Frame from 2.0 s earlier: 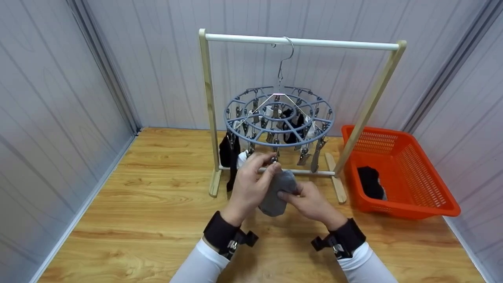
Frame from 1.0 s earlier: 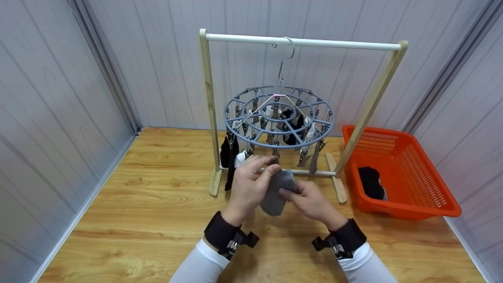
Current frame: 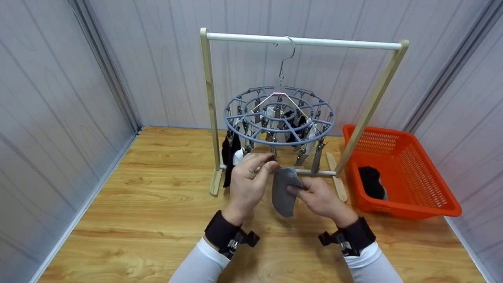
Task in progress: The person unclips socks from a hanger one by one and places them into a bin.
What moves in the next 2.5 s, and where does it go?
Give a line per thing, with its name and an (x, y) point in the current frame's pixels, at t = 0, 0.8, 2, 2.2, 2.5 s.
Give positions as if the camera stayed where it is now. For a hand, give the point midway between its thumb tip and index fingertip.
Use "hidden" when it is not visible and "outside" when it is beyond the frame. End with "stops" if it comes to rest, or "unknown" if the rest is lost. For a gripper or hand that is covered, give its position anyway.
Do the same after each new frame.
gray sock: (284, 192) (294, 189) (327, 181) (337, 177) (355, 166)
left hand: (274, 157) (270, 151) (266, 147) stops
right hand: (283, 187) (292, 183) (325, 168) (335, 162) (356, 154)

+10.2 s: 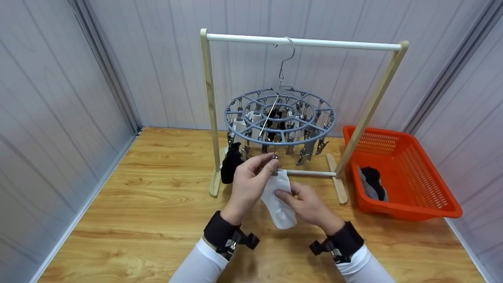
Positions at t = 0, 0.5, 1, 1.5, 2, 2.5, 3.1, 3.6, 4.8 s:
white sock: (277, 200) (276, 200) (280, 197) (277, 195) (279, 197) (284, 195) (291, 192) (298, 187) (318, 182)
left hand: (274, 157) (276, 159) (277, 160) (277, 160) (276, 160) (275, 160) (276, 158) (276, 156) (256, 143)
right hand: (272, 191) (272, 190) (272, 191) (272, 191) (273, 192) (279, 191) (284, 184) (292, 182) (310, 176)

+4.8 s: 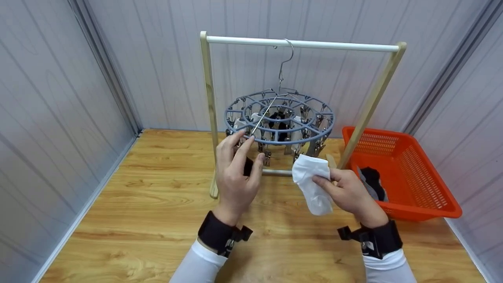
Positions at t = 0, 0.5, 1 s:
white sock: (312, 183) (326, 178) (350, 171)
right hand: (309, 177) (324, 170) (348, 163)

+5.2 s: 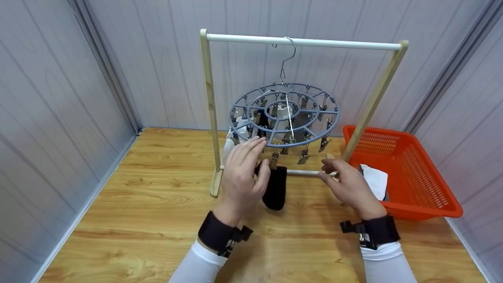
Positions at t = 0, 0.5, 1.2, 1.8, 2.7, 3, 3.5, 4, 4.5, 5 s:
black sock: (274, 187) (274, 187) (287, 185) (285, 190) (291, 194) (291, 195) (290, 197) (286, 199) (284, 201) (280, 200)
left hand: (263, 149) (272, 154) (267, 151) (269, 152) (270, 154) (276, 159) (281, 159) (279, 157) (280, 158) (279, 162)
right hand: (318, 167) (305, 172) (289, 175) (283, 181) (283, 185) (282, 187) (280, 189) (278, 194) (276, 195) (272, 195)

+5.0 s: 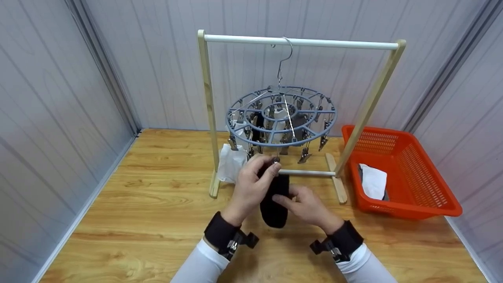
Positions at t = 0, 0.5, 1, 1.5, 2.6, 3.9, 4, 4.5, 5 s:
black sock: (275, 200) (274, 200) (275, 201) (277, 202) (279, 203) (282, 196) (283, 195) (297, 188) (317, 182)
left hand: (277, 162) (277, 162) (277, 162) (276, 162) (276, 162) (252, 141) (252, 141) (257, 144) (260, 145)
right hand: (270, 195) (269, 193) (269, 193) (271, 193) (275, 194) (280, 193) (281, 192) (296, 184) (317, 178)

